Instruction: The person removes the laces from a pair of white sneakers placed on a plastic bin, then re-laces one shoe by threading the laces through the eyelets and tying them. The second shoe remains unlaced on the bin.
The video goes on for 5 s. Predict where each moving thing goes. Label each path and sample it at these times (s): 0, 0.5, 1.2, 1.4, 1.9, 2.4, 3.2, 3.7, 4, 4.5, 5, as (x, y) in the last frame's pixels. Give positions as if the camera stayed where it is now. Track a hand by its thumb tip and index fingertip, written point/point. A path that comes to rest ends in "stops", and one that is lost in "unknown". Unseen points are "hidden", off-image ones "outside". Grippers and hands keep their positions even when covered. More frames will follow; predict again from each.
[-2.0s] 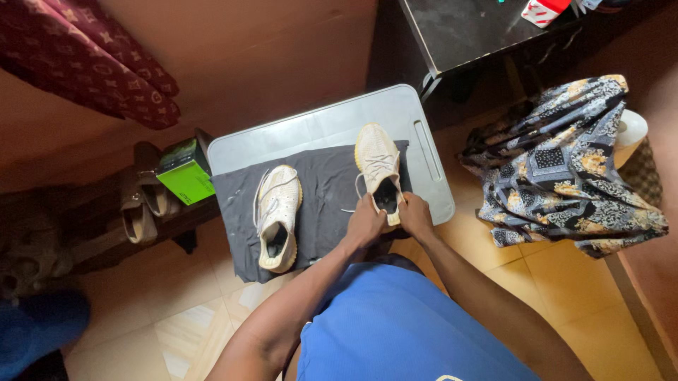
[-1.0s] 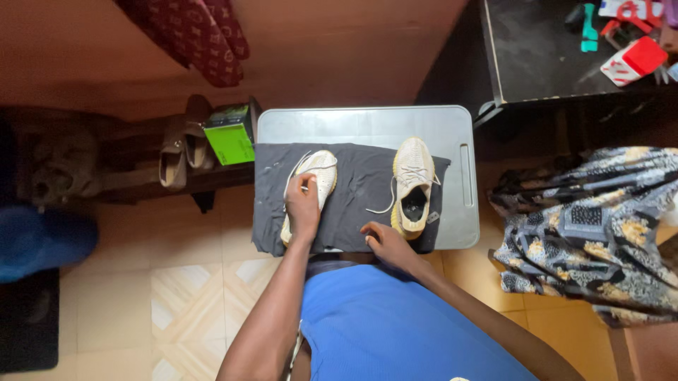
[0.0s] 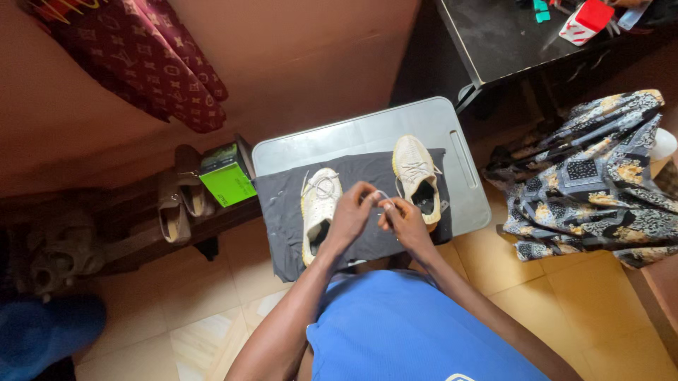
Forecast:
white shoelace: (331, 189) (381, 212) (388, 212) (366, 220) (384, 207) (367, 234) (389, 239) (387, 234) (386, 245) (383, 246) (369, 238)
left hand: (377, 198)/(376, 198) (354, 223)/(349, 225) (378, 212)/(385, 219) (346, 194)/(365, 201) (398, 232)/(398, 245) (351, 194)/(351, 185) (385, 228)/(377, 227) (371, 210)/(370, 212) (366, 215)/(366, 219) (307, 228)/(311, 237) (310, 227)/(306, 218)
right hand: (386, 205)/(378, 206) (434, 198)/(424, 200) (386, 209)/(376, 206) (382, 245)/(376, 246) (396, 197)/(381, 207) (381, 246)/(377, 253) (382, 209)/(379, 201) (374, 210)/(370, 211) (370, 223)/(367, 221) (367, 224)/(369, 228) (367, 236)/(368, 241)

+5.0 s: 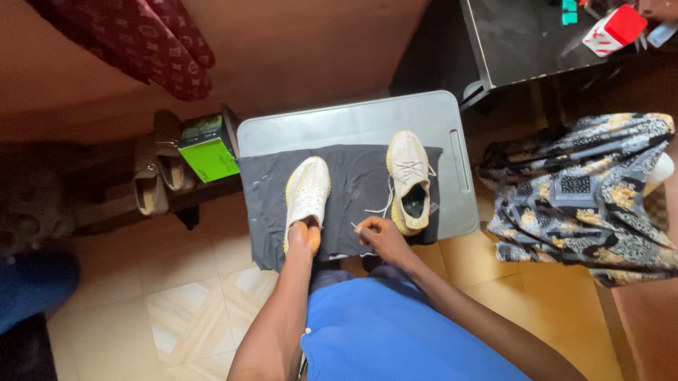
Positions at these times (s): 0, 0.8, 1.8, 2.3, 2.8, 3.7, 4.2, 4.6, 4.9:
white knit sneaker with yellow sole: (307, 203) (325, 212) (323, 225) (319, 228) (317, 233) (329, 229) (337, 239) (336, 240) (325, 233)
white shoelace: (360, 230) (357, 217) (345, 216) (339, 216) (332, 217) (340, 220) (353, 227) (357, 230) (352, 224)
left hand: (301, 209)/(298, 200) (320, 213)/(332, 206) (331, 225)/(337, 216) (332, 226)/(343, 219) (328, 222)/(339, 217) (335, 222)/(343, 215) (357, 240)/(364, 228) (352, 237)/(358, 226) (324, 229)/(332, 219)
right hand: (359, 230)/(360, 236) (355, 219)/(356, 219) (347, 223)/(347, 221) (339, 216)/(338, 213) (337, 220)/(331, 212) (339, 218)/(340, 217) (353, 227)/(352, 223) (359, 231)/(361, 224) (362, 235)/(369, 230)

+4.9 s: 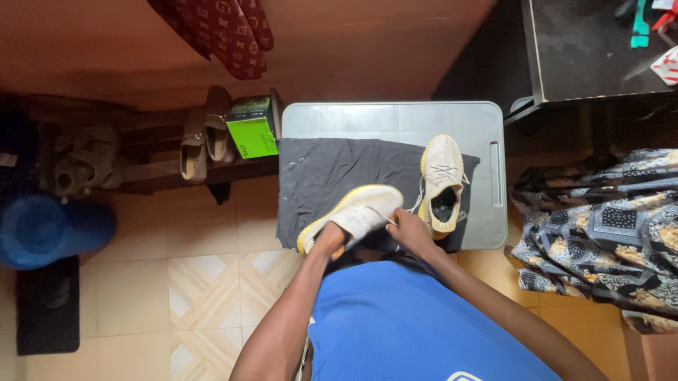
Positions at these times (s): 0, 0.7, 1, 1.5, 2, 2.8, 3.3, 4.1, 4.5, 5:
white knit sneaker with yellow sole: (352, 218) (330, 210) (330, 209) (329, 199) stops
white shoelace: (379, 214) (368, 216) (368, 218) (371, 216) (369, 211) (375, 207) (404, 219) (380, 209) (388, 186) (391, 185)
left hand: (350, 215)/(360, 206) (324, 204)/(330, 195) (322, 204)/(326, 199) (317, 200)/(326, 192) (319, 215)/(318, 205) (368, 174)/(378, 186) (393, 191)/(406, 207) (365, 157)/(385, 162) (394, 199)/(406, 219) (368, 178)/(380, 183)
right hand: (388, 225)/(395, 222) (388, 235)/(391, 231) (388, 239)/(388, 232) (393, 241)/(395, 234) (395, 232)/(396, 227) (388, 209)/(375, 215) (419, 176)/(408, 179) (379, 242)/(376, 244) (427, 172)/(411, 173) (392, 219)/(383, 230)

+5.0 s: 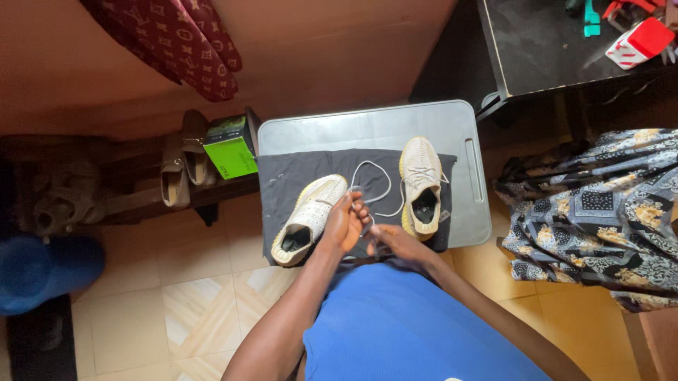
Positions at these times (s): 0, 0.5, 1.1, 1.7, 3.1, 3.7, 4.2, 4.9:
white knit sneaker with yellow sole: (309, 217) (309, 217) (315, 209) (311, 211) (326, 220) (331, 221) (336, 227) (330, 224)
left hand: (348, 192)/(359, 195) (358, 207)/(367, 209) (311, 210)/(303, 214) (302, 227)/(303, 219) (332, 221)/(341, 214) (344, 217)/(351, 210) (357, 231)/(360, 222) (345, 227)/(348, 215)
right hand: (374, 230)/(366, 242) (399, 206)/(395, 196) (399, 199)/(388, 193) (376, 220)/(373, 222) (351, 222)/(353, 223) (355, 221)/(355, 219) (359, 226)/(354, 217) (357, 234)/(351, 224)

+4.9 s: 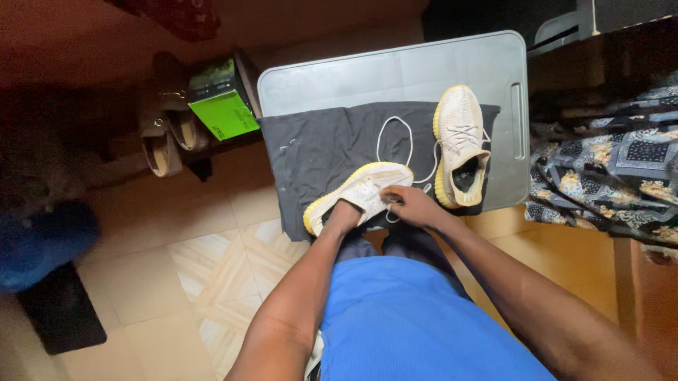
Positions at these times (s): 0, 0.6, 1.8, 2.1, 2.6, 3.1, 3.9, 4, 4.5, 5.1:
left hand: (376, 199)/(378, 184) (364, 214)/(374, 197) (371, 205)/(371, 189) (364, 201)/(365, 188) (360, 195)/(368, 186) (358, 194)/(364, 184) (353, 193)/(358, 185) (350, 192)/(356, 184) (352, 188)/(363, 184) (367, 183)/(373, 172)
right hand: (391, 206)/(382, 194) (389, 201)/(382, 193) (385, 200)/(374, 183) (388, 201)/(374, 180) (385, 208)/(375, 183) (384, 208)/(371, 182) (379, 205)/(362, 180) (375, 204)/(360, 180) (361, 229)/(357, 193) (376, 219)/(361, 185)

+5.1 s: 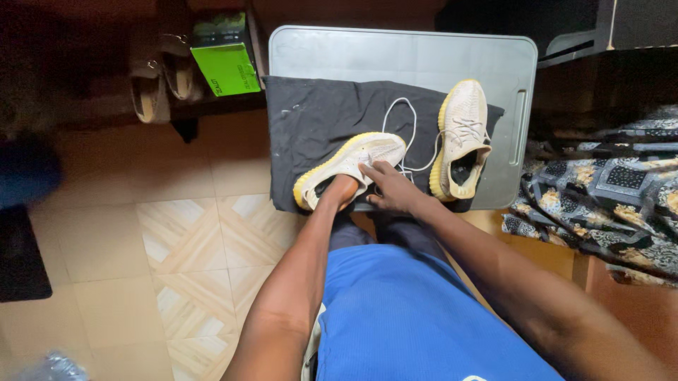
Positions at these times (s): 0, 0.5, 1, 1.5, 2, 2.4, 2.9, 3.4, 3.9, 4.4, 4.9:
white knit sneaker with yellow sole: (347, 168) (351, 170) (353, 165) (353, 163) (361, 161) (368, 165) (367, 167) (367, 167) (369, 168) (369, 161) (355, 164)
white shoelace: (404, 143) (407, 142) (406, 142) (405, 140) (401, 155) (407, 149) (412, 151) (416, 156) (414, 155) (405, 144) (396, 137)
left hand: (365, 164)/(372, 156) (365, 175)/(368, 163) (376, 166)/(380, 157) (350, 176)/(351, 172) (348, 190)/(348, 191) (366, 183)/(360, 191) (352, 189)/(357, 195) (353, 194)/(357, 200) (344, 182)/(337, 174) (353, 190)/(350, 196) (367, 190)/(376, 199)
right hand: (371, 200)/(361, 164) (382, 199)/(371, 170) (398, 177)/(393, 154) (397, 188)/(388, 162) (407, 162)/(397, 149) (388, 177)/(397, 175) (426, 154)/(432, 135) (366, 191)/(362, 202) (367, 186)/(356, 192) (369, 177)/(371, 183) (379, 203)/(378, 204)

